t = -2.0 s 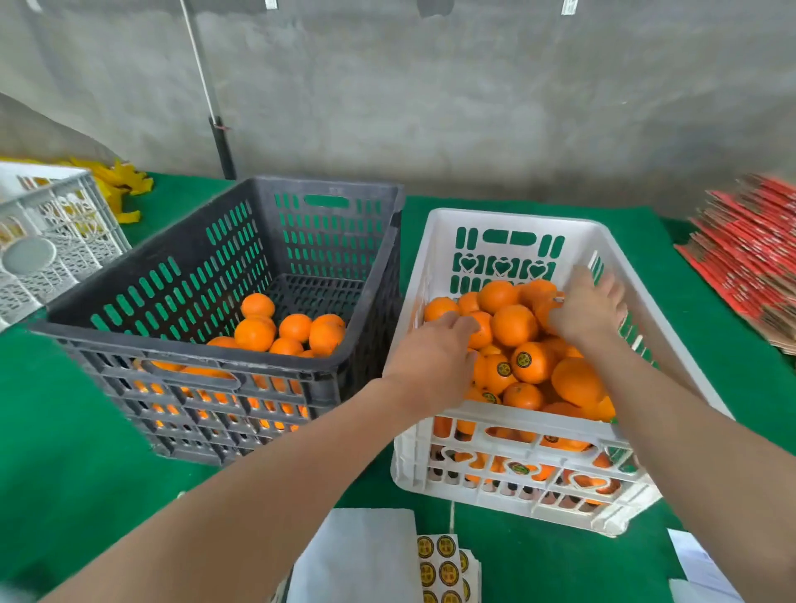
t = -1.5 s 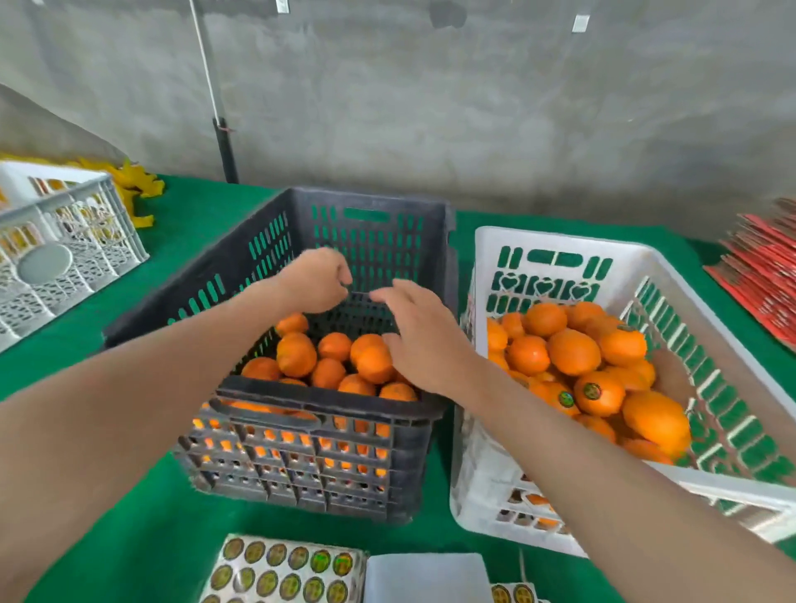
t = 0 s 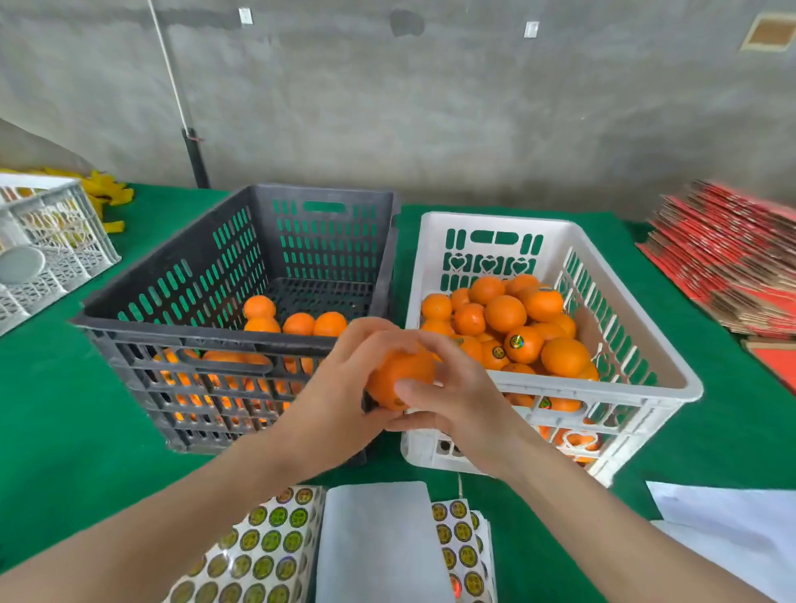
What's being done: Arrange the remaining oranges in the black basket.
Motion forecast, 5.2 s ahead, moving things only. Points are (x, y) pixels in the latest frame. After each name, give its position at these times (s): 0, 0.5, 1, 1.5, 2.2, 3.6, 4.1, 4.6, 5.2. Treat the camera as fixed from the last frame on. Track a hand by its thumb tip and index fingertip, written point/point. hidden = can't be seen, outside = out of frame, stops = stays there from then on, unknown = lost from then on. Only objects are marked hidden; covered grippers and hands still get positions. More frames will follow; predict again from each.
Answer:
orange: (402, 377) (386, 468) (345, 518) (353, 461) (365, 480) (397, 477) (401, 471) (472, 395) (480, 315)
white label backing sheet: (379, 553) (379, 553) (387, 560) (388, 504) (397, 544) (401, 551) stops
round gold sticker: hidden outside outside (423, 566) (441, 584) (426, 492) (420, 481) (492, 403) hidden
left hand: (410, 413)/(424, 345) (404, 479)/(391, 447) (367, 522)/(349, 499) (373, 462)/(359, 438) (387, 470)/(370, 455) (396, 447)/(411, 451) (404, 443)/(411, 444) (462, 349)/(465, 365) (470, 335)/(468, 330)
right hand: (387, 384)/(390, 334) (412, 507)/(406, 444) (399, 502)/(420, 514) (446, 516)/(448, 472) (434, 589)/(426, 551) (425, 482)/(422, 474) (413, 472)/(412, 472) (430, 420)/(457, 356) (473, 326)/(478, 316)

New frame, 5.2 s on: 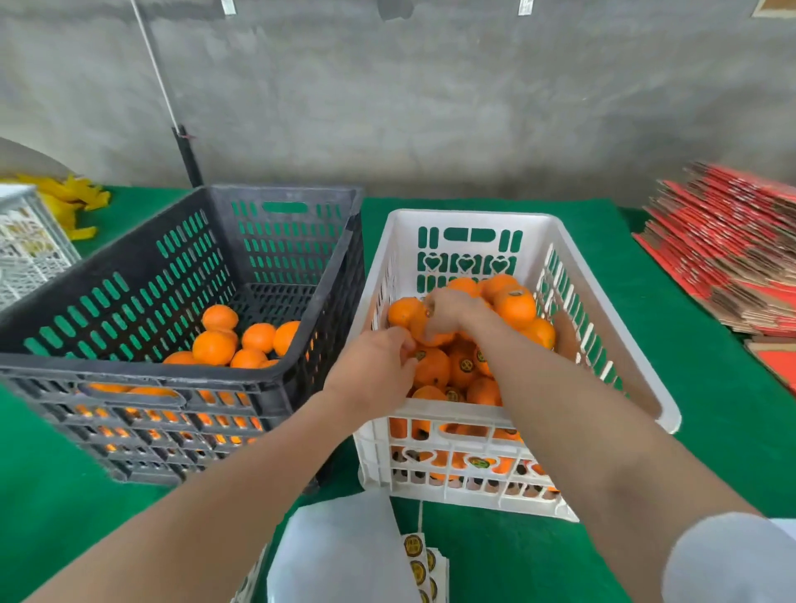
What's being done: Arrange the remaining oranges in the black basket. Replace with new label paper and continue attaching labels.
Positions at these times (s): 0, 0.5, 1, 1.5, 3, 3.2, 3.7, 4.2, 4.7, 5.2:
white label backing sheet: (342, 559) (342, 559) (340, 597) (433, 589) outside stops
sheet of round holographic stickers: (418, 569) (418, 569) (418, 569) (418, 569) outside outside outside outside outside outside
round gold sticker: hidden hidden hidden hidden hidden hidden hidden hidden (363, 576) (234, 381)
left hand: (411, 351)/(412, 343) (379, 337)/(391, 329) (308, 535)/(309, 480) (397, 515)/(401, 490) outside/(334, 517) (339, 599)/(338, 510) (351, 541)/(352, 537) (333, 540)/(332, 547) (341, 556)/(338, 558) (206, 415)/(221, 410)
right hand: (429, 334)/(434, 323) (404, 360)/(395, 360) (344, 558)/(382, 518) (449, 527)/(458, 494) (386, 581)/(399, 505) (397, 562)/(404, 521) (399, 551)/(405, 538) (348, 558)/(354, 531) (360, 572)/(363, 584) (245, 379)/(248, 380)

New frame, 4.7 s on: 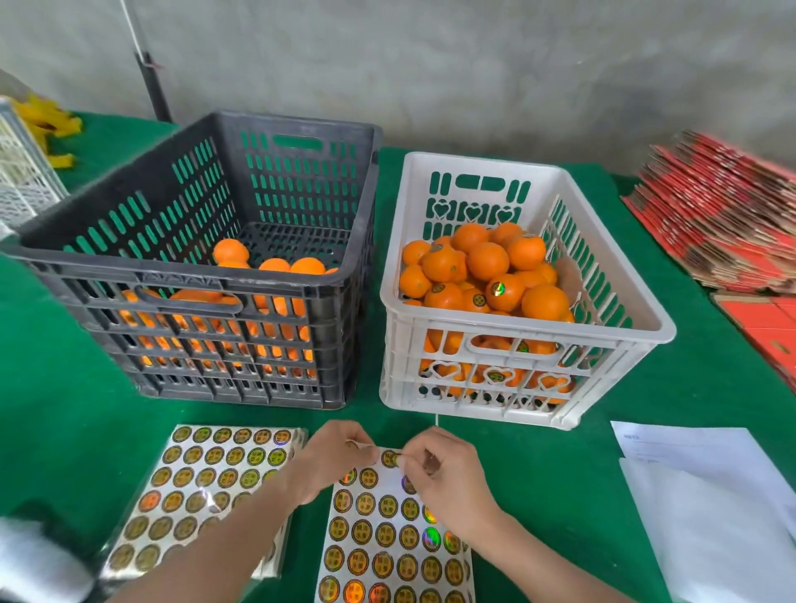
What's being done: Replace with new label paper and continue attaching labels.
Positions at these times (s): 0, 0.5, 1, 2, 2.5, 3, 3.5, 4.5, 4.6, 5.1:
orange: hidden hidden (220, 270) (249, 167) (325, 205) (376, 240) (375, 253) (401, 246) (412, 231) (456, 231)
sheet of round holographic stickers: (394, 528) (392, 472) stops
round gold sticker: (404, 458) (326, 268) (263, 210) (318, 170) (388, 201) (411, 247) (398, 258) (430, 249) (442, 239) hidden
left hand: (377, 450)/(373, 451) (298, 298)/(307, 296) (237, 241)/(248, 234) (260, 219)/(266, 146) (319, 178)/(340, 160) (365, 272)/(390, 193) (378, 231)/(395, 218) (420, 209)/(428, 203) (404, 181)/(421, 186) (346, 232)/(336, 213)
right hand: (401, 455)/(405, 464) (337, 266)/(337, 268) (289, 242)/(264, 200) (321, 170)/(319, 170) (373, 213)/(378, 206) (411, 240)/(408, 248) (397, 251)/(396, 260) (376, 275)/(412, 199) (392, 251)/(428, 182) (449, 232)/(469, 206)

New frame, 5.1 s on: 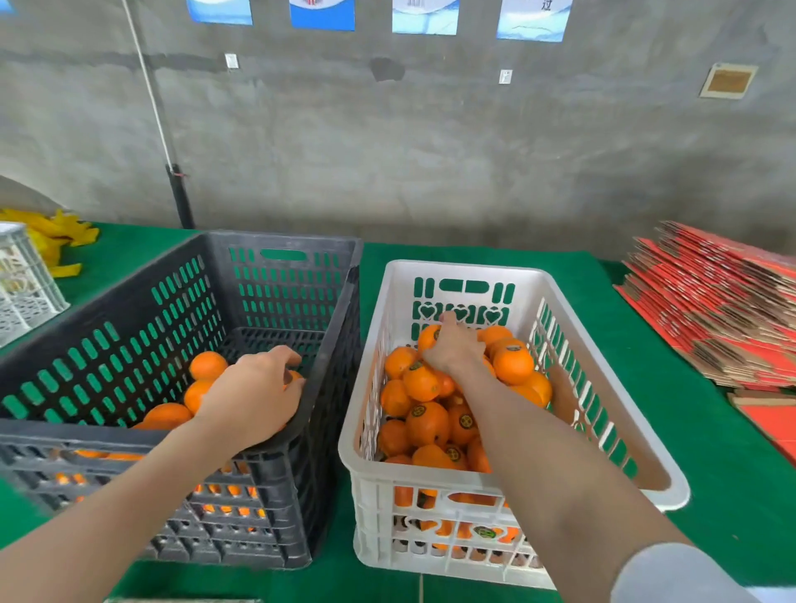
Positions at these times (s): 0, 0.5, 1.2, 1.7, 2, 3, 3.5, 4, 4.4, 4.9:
orange: (434, 341) (401, 341) stops
orange: hidden hidden (200, 431) (217, 428) (149, 323) outside outside outside outside outside
left hand: (302, 368)/(295, 346) (295, 368)/(304, 362) (198, 359)/(218, 347) (229, 451)/(272, 421) (241, 363)/(260, 304) (356, 542)/(383, 536) outside/(292, 589) outside/(293, 599) outside/(315, 597) outside/(336, 577)
right hand: (423, 348)/(444, 318) (420, 352)/(433, 326) (276, 411)/(278, 422) (276, 414)/(273, 425) (275, 408)/(274, 421) outside/(351, 531) outside outside outside outside

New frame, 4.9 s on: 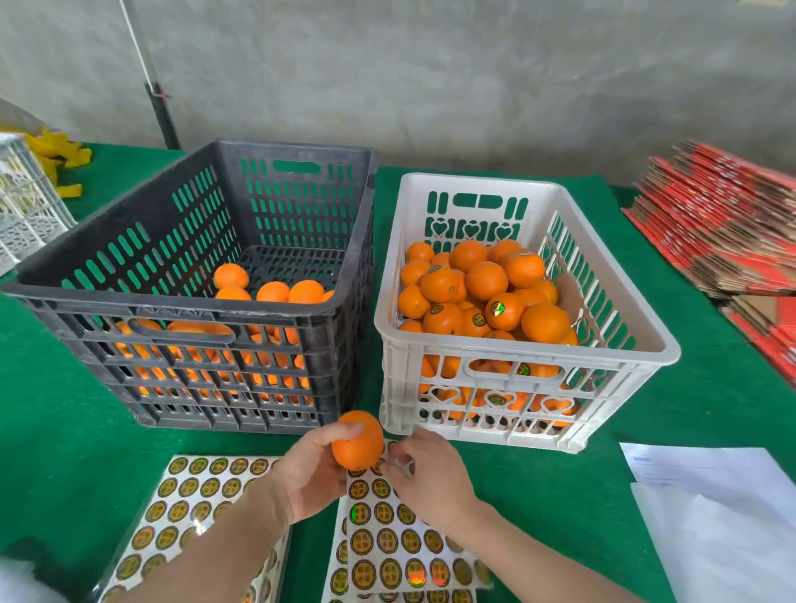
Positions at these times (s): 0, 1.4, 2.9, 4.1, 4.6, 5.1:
orange: (357, 440) (360, 440) (466, 255) hidden hidden hidden
orange: hidden hidden hidden hidden (241, 246) (370, 327)
round gold sticker: (388, 460) (418, 423) (477, 249) hidden hidden hidden
left hand: (372, 441)/(376, 432) (379, 468)/(381, 424) (323, 228)/(333, 229) (163, 249)/(174, 224) (147, 239)/(156, 217) (301, 284)/(315, 289)
right hand: (382, 454)/(384, 452) (417, 423)/(409, 422) (438, 280)/(454, 229) (247, 239)/(218, 263) (257, 262)/(234, 221) (392, 370)/(354, 289)

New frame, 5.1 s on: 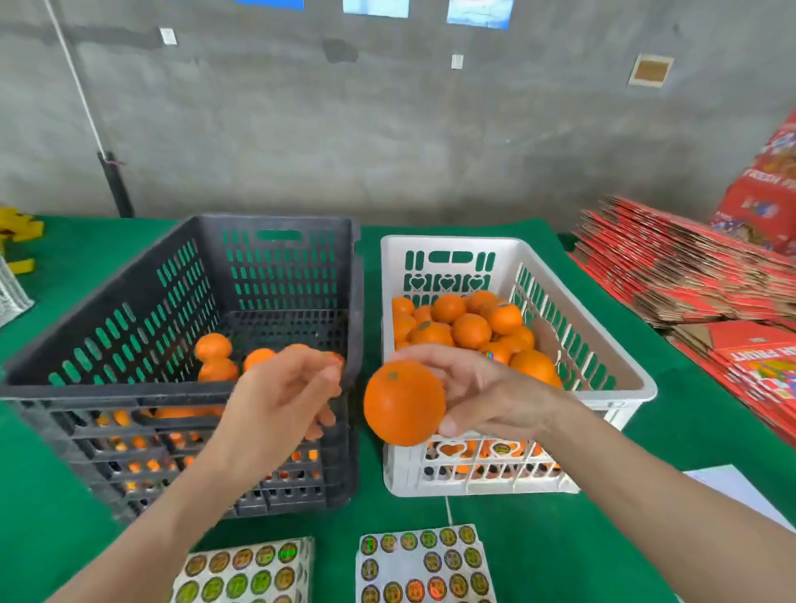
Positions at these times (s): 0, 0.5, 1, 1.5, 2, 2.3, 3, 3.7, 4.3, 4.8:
orange: (404, 402) (380, 506) (391, 521) (400, 511) (401, 523) (404, 516) (419, 483) (449, 438) (432, 384) hidden
sheet of round holographic stickers: (423, 572) (423, 572) outside outside outside (429, 592) stops
round gold sticker: hidden hidden hidden hidden (437, 535) (469, 499) (434, 500) (464, 444) hidden hidden
left hand: (332, 365)/(345, 368) (402, 507)/(384, 499) (401, 508)/(393, 518) (412, 489)/(413, 491) (420, 501)/(416, 519) (416, 528)/(417, 504) (432, 492)/(435, 456) (451, 415)/(458, 421) (232, 322)/(238, 316) (168, 331)/(183, 319)
right hand: (433, 443)/(383, 365) (424, 548)/(411, 519) (429, 518)/(423, 524) (417, 541)/(415, 525) (435, 536)/(438, 548) (465, 496)/(468, 508) (431, 490)/(437, 498) (417, 490)/(435, 397) (431, 371)/(427, 341) (215, 387)/(224, 395)

